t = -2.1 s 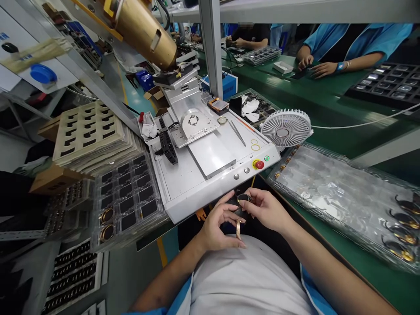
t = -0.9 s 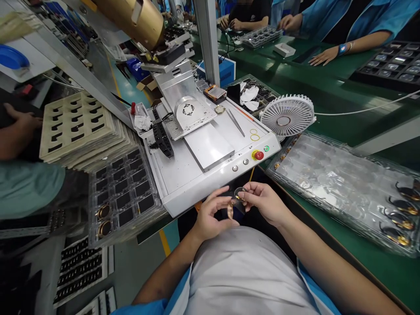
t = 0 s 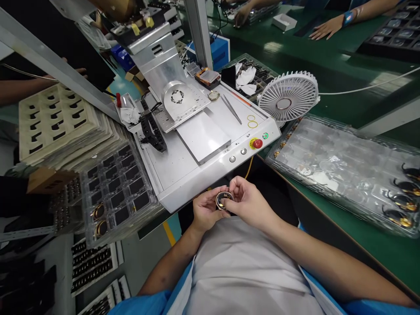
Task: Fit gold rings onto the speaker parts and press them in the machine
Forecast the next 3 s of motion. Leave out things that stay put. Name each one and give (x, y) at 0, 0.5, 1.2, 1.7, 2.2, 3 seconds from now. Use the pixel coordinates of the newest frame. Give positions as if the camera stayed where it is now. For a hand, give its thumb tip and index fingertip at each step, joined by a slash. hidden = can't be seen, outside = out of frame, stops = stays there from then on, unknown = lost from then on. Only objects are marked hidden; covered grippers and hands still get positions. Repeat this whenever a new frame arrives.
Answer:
gold ring: (224, 200) (223, 200) (218, 195) (218, 192) (218, 194) hidden
round black speaker part: (224, 200) (223, 200) (217, 195) (218, 192) (218, 194) hidden
left hand: (230, 217)/(218, 190) (230, 217)/(217, 191) (228, 207)/(210, 179) (229, 201)/(210, 177) (227, 201)/(211, 178) (234, 196)/(232, 181)
right hand: (220, 201)/(233, 194) (216, 202)/(229, 199) (220, 134)/(234, 142) (217, 195)/(229, 196) (219, 193)/(228, 196) outside

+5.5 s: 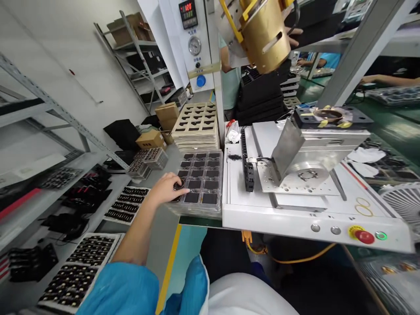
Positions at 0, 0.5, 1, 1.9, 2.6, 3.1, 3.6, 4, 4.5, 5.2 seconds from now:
gold ring: (327, 115) (327, 115) (328, 102) (393, 260) (371, 254) (370, 255) (350, 249) (354, 256) (318, 267) (300, 268)
gold ring: (178, 185) (190, 176) (257, 148) (329, 110) (327, 110) (324, 111) (321, 112) (321, 112) hidden hidden
left hand: (191, 191)/(183, 189) (194, 179)/(186, 185) (261, 155)/(261, 147) (333, 121)/(332, 121) (337, 102)/(324, 115) (339, 150)/(332, 118) (321, 217)/(318, 198) (303, 276)/(303, 261) (311, 274)/(312, 250) (302, 271)/(300, 254)

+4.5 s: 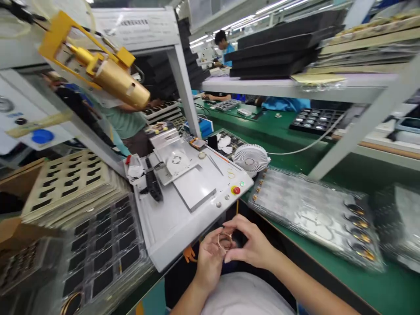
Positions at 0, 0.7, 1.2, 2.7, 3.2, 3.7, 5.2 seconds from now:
gold ring: (225, 242) (226, 248) (227, 253) (217, 258) (217, 262) (229, 264) (214, 249)
round black speaker part: (355, 210) (358, 208) (360, 207) (207, 240) (188, 245) (204, 230) (205, 246)
left hand: (225, 250)/(223, 229) (227, 251)/(224, 237) (226, 255)/(222, 241) (215, 267)/(217, 233) (229, 293)/(210, 231) (246, 286)/(224, 230) (220, 268)/(211, 238)
right hand: (228, 268)/(223, 229) (354, 212)/(356, 211) (365, 209)/(356, 205) (221, 230)/(224, 236) (220, 192)/(225, 185) (219, 223)/(219, 219) (211, 254)/(223, 246)

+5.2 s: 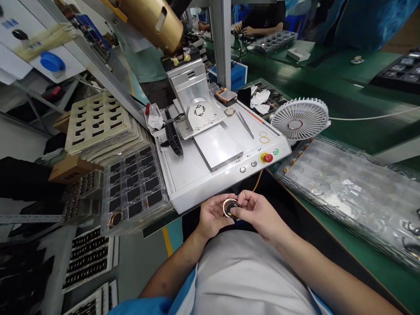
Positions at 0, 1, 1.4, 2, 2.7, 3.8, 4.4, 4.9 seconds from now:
gold ring: (115, 219) (115, 219) (115, 219) (115, 219) (115, 219) (115, 219) (113, 223) (129, 194)
left hand: (234, 224)/(228, 197) (235, 225)/(226, 198) (227, 211)/(222, 193) (235, 215)/(222, 189) (232, 210)/(223, 189) (228, 212)/(230, 210) (119, 228)/(114, 234) (137, 202)/(135, 194)
right hand: (228, 212)/(240, 207) (227, 210)/(238, 206) (222, 197)/(233, 199) (229, 180)/(240, 184) (231, 204)/(236, 208) unknown

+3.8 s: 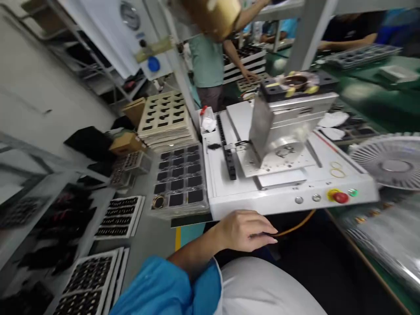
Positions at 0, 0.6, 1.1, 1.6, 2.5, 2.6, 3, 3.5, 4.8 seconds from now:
gold ring: (297, 81) (297, 81) (297, 81) (340, 29) (349, 206) (330, 208) (322, 209) (304, 245) (322, 283)
gold ring: (158, 202) (155, 204) (187, 188) (273, 85) (311, 75) (316, 73) (329, 60) (329, 60) hidden
round black speaker part: outside outside outside outside outside outside outside outside (389, 266)
left hand: (277, 243)/(280, 241) (160, 211)/(154, 213) (194, 198)/(190, 188) (270, 103)/(273, 102) (312, 115)/(300, 94) (311, 126)/(300, 86) (285, 242)/(285, 238) (307, 254)/(305, 234) outside/(331, 260)

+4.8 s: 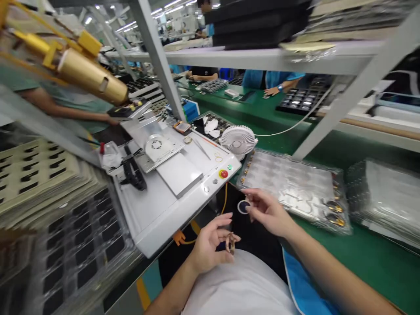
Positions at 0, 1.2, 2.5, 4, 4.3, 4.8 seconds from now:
gold ring: (231, 243) (199, 244) (215, 242) (204, 233) (202, 234) (200, 232)
round black speaker part: (244, 207) (185, 218) (207, 215) (199, 232) (197, 232) (193, 232)
left hand: (234, 266)/(230, 223) (204, 259)/(191, 217) (220, 248)/(215, 227) (211, 247)/(196, 226) (209, 248)/(195, 226) (207, 243)/(193, 225)
right hand: (248, 205)/(242, 191) (200, 181)/(207, 179) (207, 221)/(208, 215) (201, 234)/(206, 222) (196, 234)/(205, 224) (191, 233)/(206, 232)

